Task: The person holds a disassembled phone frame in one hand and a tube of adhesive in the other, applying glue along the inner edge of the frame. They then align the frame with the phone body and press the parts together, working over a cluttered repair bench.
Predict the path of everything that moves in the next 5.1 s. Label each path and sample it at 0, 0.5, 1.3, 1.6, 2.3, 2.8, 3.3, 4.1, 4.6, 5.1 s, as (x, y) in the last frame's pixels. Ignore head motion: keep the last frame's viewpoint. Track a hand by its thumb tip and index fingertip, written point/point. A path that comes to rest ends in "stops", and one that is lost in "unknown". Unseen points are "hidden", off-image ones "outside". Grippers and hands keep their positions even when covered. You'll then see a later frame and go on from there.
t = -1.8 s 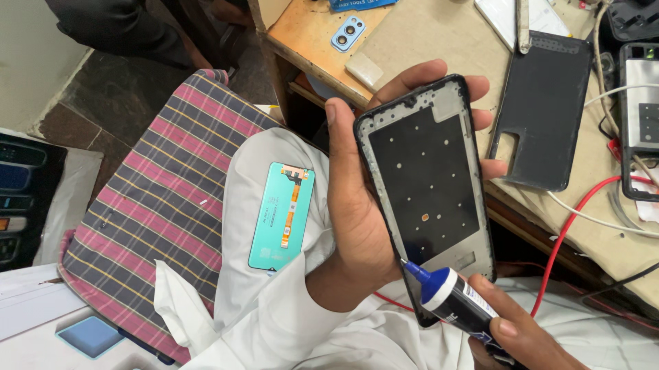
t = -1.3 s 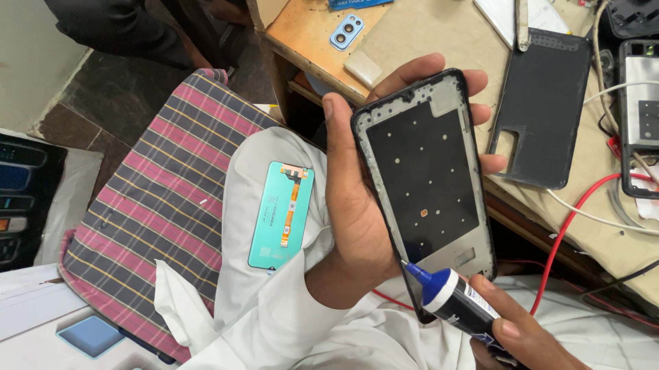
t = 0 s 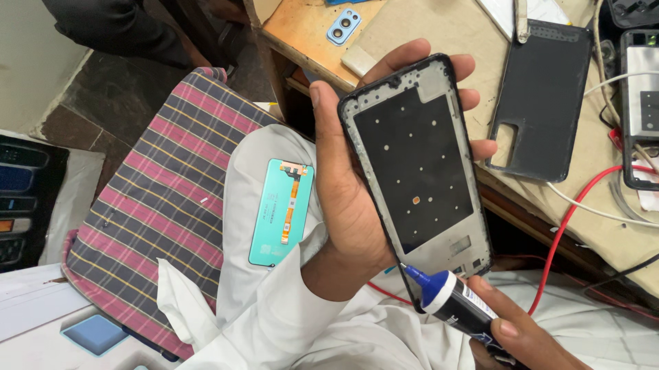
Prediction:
black phone frame: (417, 178) (414, 175) (409, 172) (406, 169) (405, 165) (404, 165) (395, 167) (352, 170) (325, 168) (330, 171)
adhesive tube with blue nozzle: (463, 307) (462, 308) (461, 311) (461, 312) (461, 315) (463, 320) (468, 321) (510, 161) (496, 27) (496, 27)
right hand: (503, 311)/(479, 286) (505, 318)/(477, 290) (500, 317)/(477, 293) (498, 316)/(473, 294) (504, 317)/(482, 298) (508, 325)/(480, 301) (506, 323)/(481, 299) (514, 190)/(543, 160) (551, 212)/(611, 148) (350, 283)/(391, 210)

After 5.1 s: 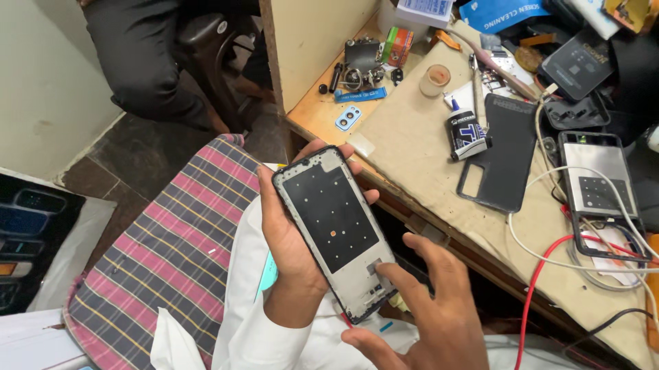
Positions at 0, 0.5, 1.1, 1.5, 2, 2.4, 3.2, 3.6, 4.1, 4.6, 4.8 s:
black phone frame: (336, 233) (351, 230) (454, 192) (439, 194) (401, 186) (381, 185) (330, 179) (156, 174) (161, 183) (197, 189) (211, 189)
teal-backed phone display panel: (268, 273) (268, 273) (268, 273) (268, 273) (268, 273) (268, 273) (268, 273) (268, 273) (279, 274) (293, 297) (309, 310)
left hand: (257, 170)/(321, 141) (277, 169)/(339, 139) (408, 221)/(418, 216) (417, 232)/(417, 230) (381, 230)/(408, 215) (370, 252)/(389, 216) (324, 242)/(350, 190) (176, 251)/(209, 184) (178, 247)/(205, 191) (201, 247)/(231, 197) (216, 248)/(243, 202)
right hand: (347, 337)/(385, 270) (358, 308)/(386, 260) (468, 278)/(435, 240) (440, 283)/(431, 230) (394, 267)/(446, 222) (375, 271)/(434, 214) (505, 274)/(471, 210) (372, 285)/(383, 283) (315, 269)/(281, 244) (320, 312)/(313, 276) (314, 307)/(318, 304)

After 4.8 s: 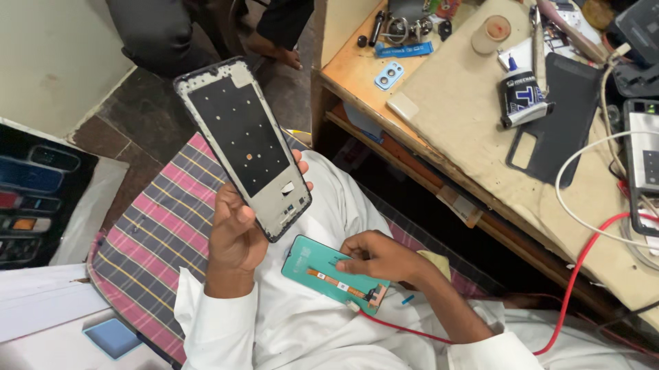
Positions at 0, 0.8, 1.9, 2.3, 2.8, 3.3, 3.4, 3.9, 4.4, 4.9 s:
black phone frame: (244, 146) (302, 143) (357, 151) (373, 155) (396, 172) (431, 190) (447, 198) (479, 199) (487, 210) (492, 211)
teal-backed phone display panel: (335, 274) (542, 257) outside outside hidden outside outside (650, 267) outside (658, 276)
left hand: (251, 208)/(275, 161) (319, 232)/(336, 153) (369, 238)/(388, 161) (390, 248)/(406, 172) (414, 270)/(429, 189) (439, 291)/(455, 209) (448, 299)/(462, 229) (461, 311)/(468, 258) (465, 317)/(472, 261) (463, 320)/(475, 262)
right hand: (337, 271)/(340, 268) (482, 290)/(502, 257) outside/(612, 221) (612, 338)/(625, 284) (566, 320)/(611, 282) (515, 299)/(559, 268) (502, 293)/(551, 249) (479, 302)/(537, 225) (489, 310)/(545, 230) (482, 314)/(534, 232)

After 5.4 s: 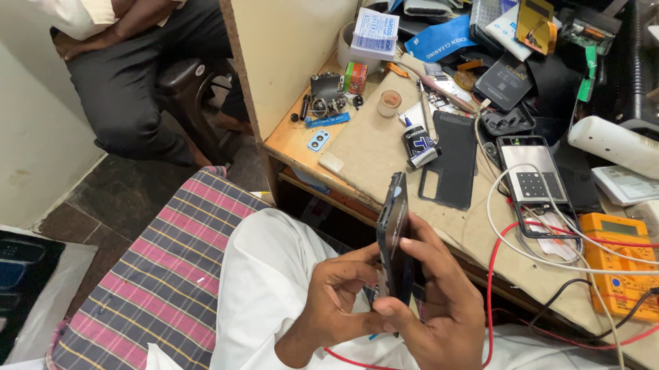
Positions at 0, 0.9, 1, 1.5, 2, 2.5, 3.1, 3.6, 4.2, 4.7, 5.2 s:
black phone frame: (389, 238) (393, 248) (397, 246) (402, 246) (374, 261) (373, 265) (428, 307) (431, 333) (429, 328) (434, 320) (439, 319)
teal-backed phone display panel: (401, 242) (395, 244) (398, 243) (402, 246) (374, 263) (372, 269) hidden hidden hidden hidden hidden
left hand: (393, 329)/(392, 290) (373, 287)/(378, 250) (353, 263)/(364, 230) (354, 210)/(365, 205) (295, 212)/(316, 212) (293, 220)/(315, 215) (373, 361)/(385, 351) (465, 305)/(478, 247) (465, 259)/(494, 230) (423, 344)/(434, 324) outside
right hand: (376, 305)/(407, 242) (381, 286)/(400, 226) (382, 284)/(399, 226) (377, 283)/(370, 244) (467, 277)/(456, 241) (462, 286)/(449, 265) (494, 321)/(415, 249) (488, 344)/(429, 288) (494, 341)/(392, 276) (493, 340)/(412, 260) (480, 352)/(418, 245)

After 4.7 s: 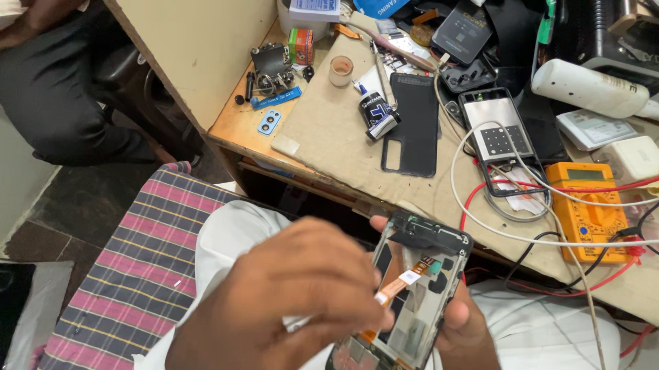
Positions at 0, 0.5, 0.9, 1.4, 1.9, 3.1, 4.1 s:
black phone frame: (407, 293) (406, 295) (381, 272) (402, 243) (379, 264) (343, 254) (380, 236)
teal-backed phone display panel: hidden hidden hidden hidden (377, 277) (341, 259) hidden
left hand: (377, 334)/(386, 311) outside (410, 316)/(386, 260) (405, 272)/(385, 254) (353, 261)/(346, 241) (281, 230)/(285, 220) (320, 309)/(316, 263)
right hand: (464, 307)/(383, 233) (448, 324)/(385, 218) (371, 303)/(405, 205) (360, 282)/(431, 192) (420, 248)/(413, 230) (399, 279)/(402, 267) (404, 257)/(389, 235)

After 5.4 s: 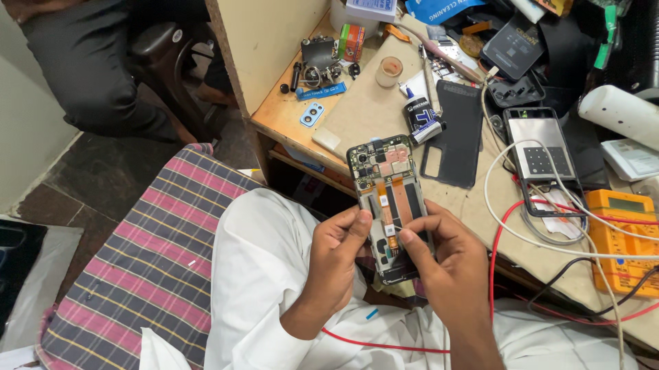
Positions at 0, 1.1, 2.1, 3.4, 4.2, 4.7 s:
black phone frame: (389, 209) (381, 180) (389, 186) (389, 196) stops
left hand: (365, 212)/(388, 212) (366, 183)/(375, 171) (382, 194)/(384, 176) (375, 209)/(377, 173) (373, 183)/(377, 173) (372, 191)/(378, 174)
right hand: (404, 234)/(403, 230) (402, 190)/(404, 196) (402, 193)/(401, 189) (402, 210)/(406, 205) (401, 210)/(410, 205) (402, 213)/(415, 209)

